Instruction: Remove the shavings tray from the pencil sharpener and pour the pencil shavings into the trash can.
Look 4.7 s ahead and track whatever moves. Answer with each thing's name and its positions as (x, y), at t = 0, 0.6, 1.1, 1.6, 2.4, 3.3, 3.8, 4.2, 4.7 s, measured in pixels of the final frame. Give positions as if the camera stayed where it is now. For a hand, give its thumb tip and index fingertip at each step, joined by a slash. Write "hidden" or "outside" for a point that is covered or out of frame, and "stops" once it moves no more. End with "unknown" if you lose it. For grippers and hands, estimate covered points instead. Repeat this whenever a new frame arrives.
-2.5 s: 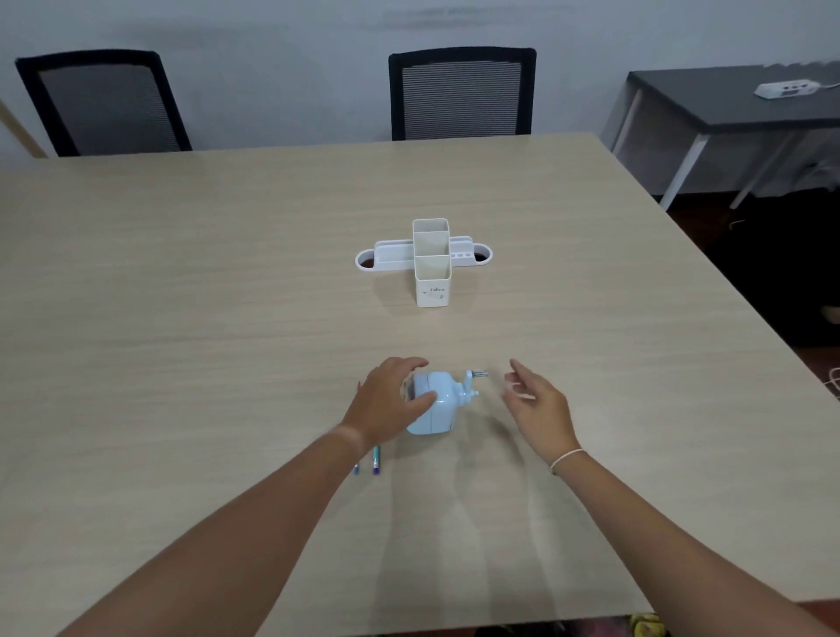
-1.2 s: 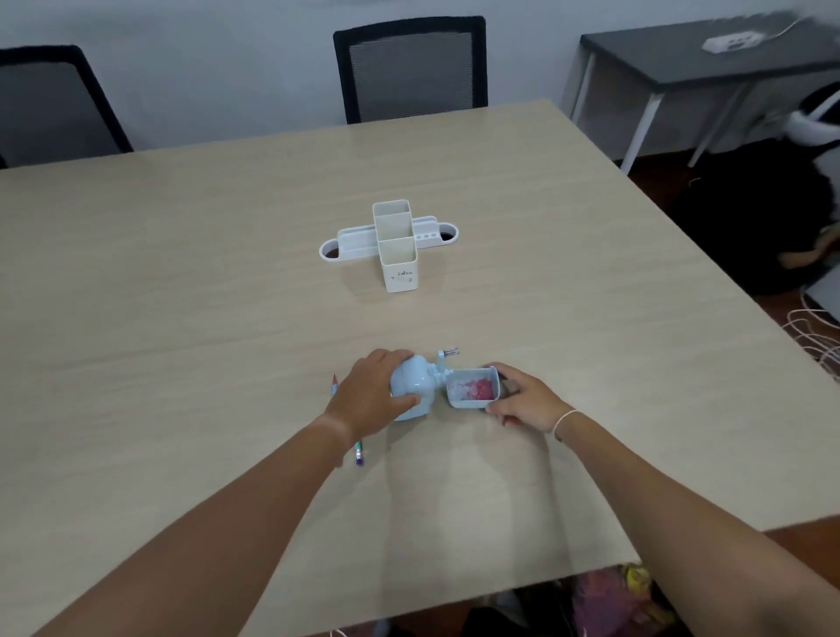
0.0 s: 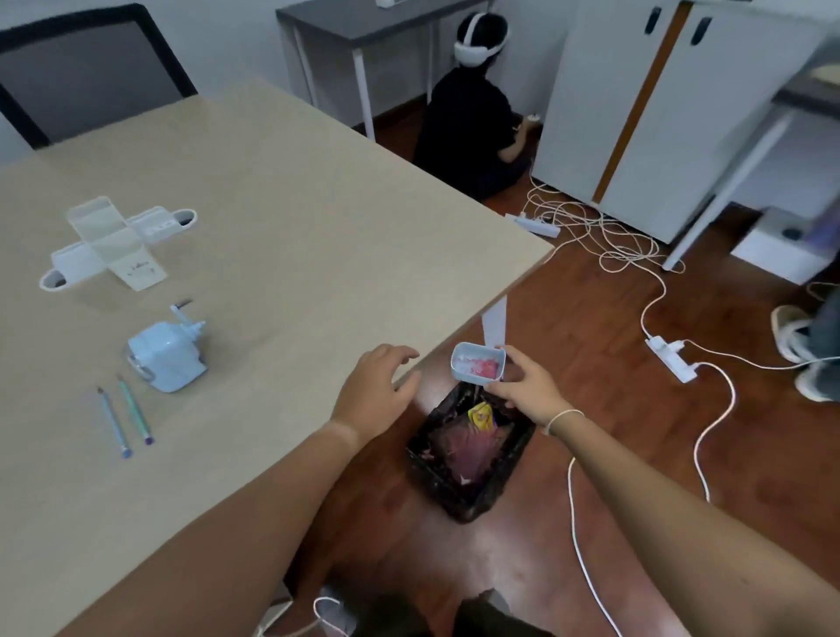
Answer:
light blue shavings tray: (478, 363) (498, 444) (465, 463) (470, 460) (461, 477) (493, 431) (528, 344) (514, 369) (498, 416)
left hand: (415, 373)/(417, 354) (423, 458)/(417, 448) (412, 453)/(408, 449) (414, 451)/(413, 448) (415, 453)/(407, 449) (443, 420)/(438, 412) (473, 346)/(476, 339) (468, 360)/(470, 345) (444, 420)/(446, 409)
right hand: (488, 390)/(489, 356) (507, 469)/(514, 435) (468, 477)/(472, 448) (476, 471)/(465, 446) (471, 485)/(453, 464) (495, 455)/(503, 424) (529, 373)/(545, 336) (519, 397)/(530, 356) (510, 445)/(510, 406)

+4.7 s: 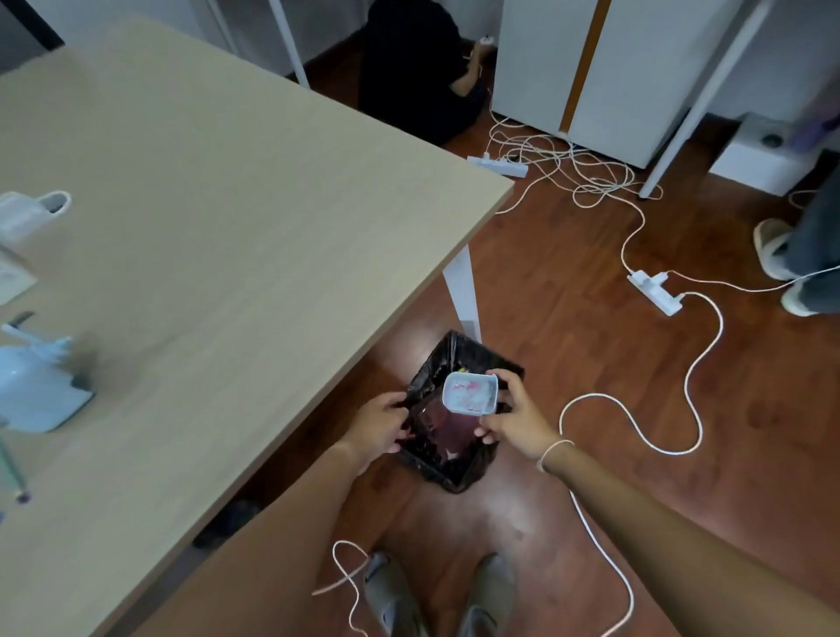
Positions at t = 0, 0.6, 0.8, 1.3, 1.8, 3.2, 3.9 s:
light blue shavings tray: (470, 393) (451, 443) (446, 450) (438, 461) (436, 466) (489, 295) (190, 289)
left hand: (406, 407)/(409, 392) (389, 458)/(392, 448) (392, 458)/(391, 450) (393, 439)/(390, 419) (397, 438)/(381, 416) (429, 334)/(430, 325) (16, 330)/(33, 308)
right hand: (487, 424)/(484, 379) (449, 450)/(451, 431) (447, 441)/(442, 437) (432, 468)/(437, 445) (431, 469)/(440, 451) (513, 280)/(500, 290) (204, 252)/(204, 278)

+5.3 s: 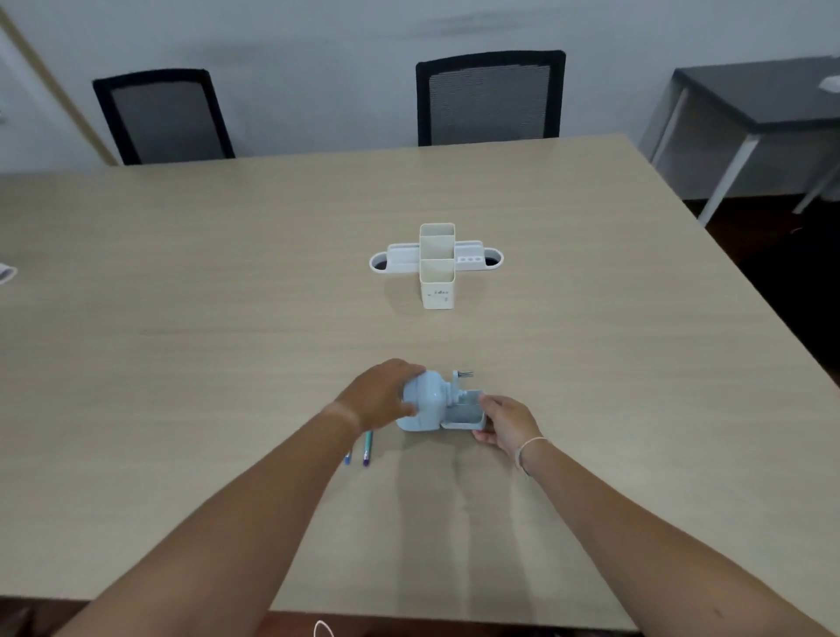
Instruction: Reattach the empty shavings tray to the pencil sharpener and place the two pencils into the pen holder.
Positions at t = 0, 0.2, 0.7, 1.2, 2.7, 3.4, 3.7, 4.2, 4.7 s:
blue pencil: (348, 457) (348, 457) (348, 457) (348, 457) (348, 457) (348, 457) (332, 408) (289, 400) (314, 244)
green pencil: (367, 445) (367, 445) (367, 445) (367, 445) (367, 445) (367, 445) (367, 445) (336, 407) (389, 223)
left hand: (416, 407)/(421, 366) (416, 408)/(421, 366) (416, 408)/(423, 364) (416, 408)/(423, 363) (383, 410)/(380, 366) (347, 436)/(355, 420) (340, 432)/(343, 433) (298, 424)/(301, 407) (328, 273)/(335, 258)
right hand: (478, 397)/(471, 402) (469, 391)/(464, 398) (465, 397)/(451, 408) (450, 411)/(438, 412) (478, 398)/(470, 383) (432, 461)/(422, 463) (379, 461)/(372, 455) (343, 432)/(349, 432) (394, 261)/(398, 259)

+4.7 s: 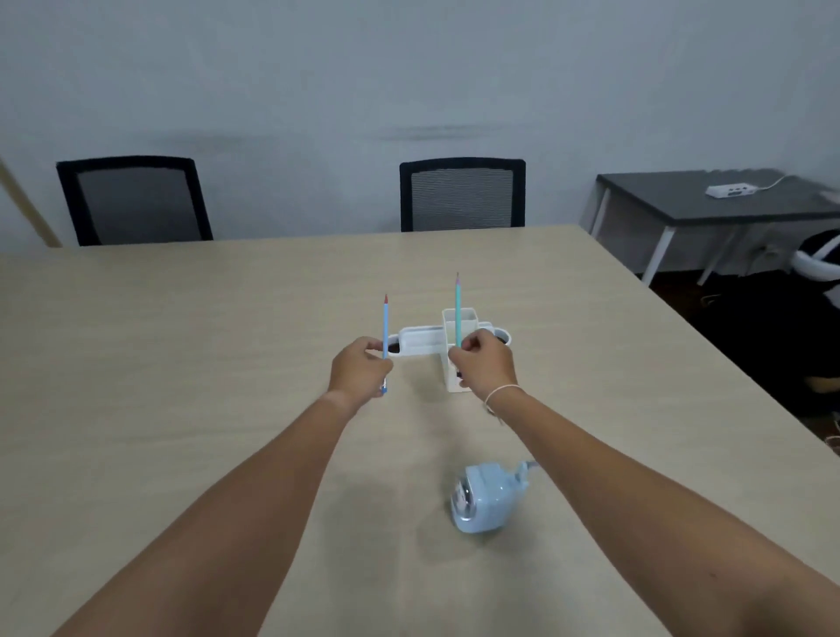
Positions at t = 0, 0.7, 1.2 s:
blue pencil: (385, 341) (480, 298) (485, 320)
green pencil: (458, 319) (490, 321) (486, 333)
left hand: (382, 366)/(385, 350) (451, 336)/(455, 337) (449, 349)/(447, 347)
right hand: (456, 353)/(466, 353) (483, 344)/(484, 345) (480, 346)/(481, 351)

